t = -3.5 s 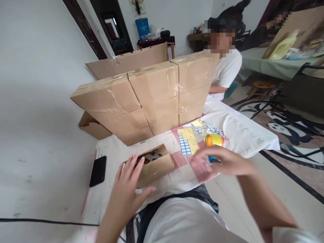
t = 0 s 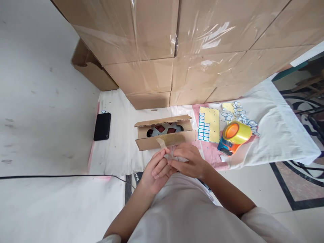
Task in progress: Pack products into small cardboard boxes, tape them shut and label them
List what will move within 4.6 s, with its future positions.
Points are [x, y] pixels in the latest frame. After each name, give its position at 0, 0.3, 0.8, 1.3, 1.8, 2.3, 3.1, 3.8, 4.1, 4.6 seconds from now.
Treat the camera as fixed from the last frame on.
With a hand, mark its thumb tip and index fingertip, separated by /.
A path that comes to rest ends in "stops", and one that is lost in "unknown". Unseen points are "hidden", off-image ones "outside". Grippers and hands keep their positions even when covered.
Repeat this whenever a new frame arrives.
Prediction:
strip of clear tape: [163, 145] [168, 153] [161, 148] [162, 142] [170, 155] [173, 119] [159, 133] [161, 130] [166, 130] [155, 119]
left hand: [165, 151]/[169, 152] [160, 150]/[167, 148] [152, 148]/[158, 144] [153, 138]/[159, 137] [131, 126]/[131, 115] [160, 139]/[158, 125] [155, 127]/[159, 135] [157, 121]/[155, 116] [153, 118]/[150, 112] [150, 114]/[146, 104]
right hand: [172, 159]/[172, 166] [172, 159]/[173, 162] [170, 156]/[163, 154] [165, 152]/[163, 155] [171, 163]/[175, 171] [179, 132]/[179, 136] [161, 156]/[158, 150] [166, 159]/[163, 151] [178, 154]/[179, 135] [168, 134]/[166, 119]

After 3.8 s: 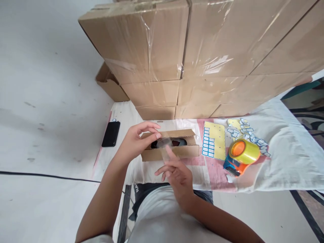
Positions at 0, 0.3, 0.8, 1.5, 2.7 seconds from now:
small cardboard box with dark patterned product: [170, 145] [170, 145] [169, 142] [177, 146] [178, 146]
strip of clear tape: [164, 143] [169, 143] [158, 134] [178, 152] [176, 149]
left hand: [161, 134]/[159, 129] [157, 131]/[155, 126] [155, 129]/[152, 120] [178, 144]/[174, 135] [171, 142]/[168, 132]
right hand: [167, 172]/[164, 164] [179, 168]/[181, 149] [171, 147]/[170, 132] [192, 143]/[198, 127] [184, 151]/[185, 135]

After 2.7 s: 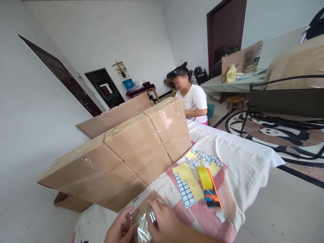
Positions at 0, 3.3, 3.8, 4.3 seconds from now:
small cardboard box with dark patterned product: [145, 219] hidden hidden [177, 197]
cluster of blue-edged white labels: [212, 160] [209, 158] [209, 161] [205, 164]
right hand: [150, 223]/[145, 202] [216, 159]/[213, 154] [213, 156]/[213, 158] [207, 159]/[206, 156]

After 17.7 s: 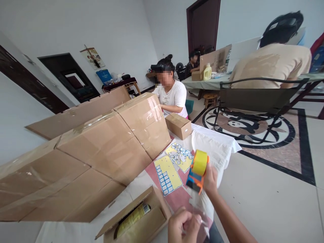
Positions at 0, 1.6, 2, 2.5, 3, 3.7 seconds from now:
orange and blue tape dispenser with yellow roll: [197, 171] [192, 171] [177, 177] stops
strip of clear tape: [195, 206] hidden [148, 239] outside outside [147, 240]
right hand: [206, 164]/[200, 172] [195, 163]/[200, 163] [159, 220]/[159, 223] [129, 236]/[133, 211] [131, 227]/[133, 217] [148, 230]/[151, 207]

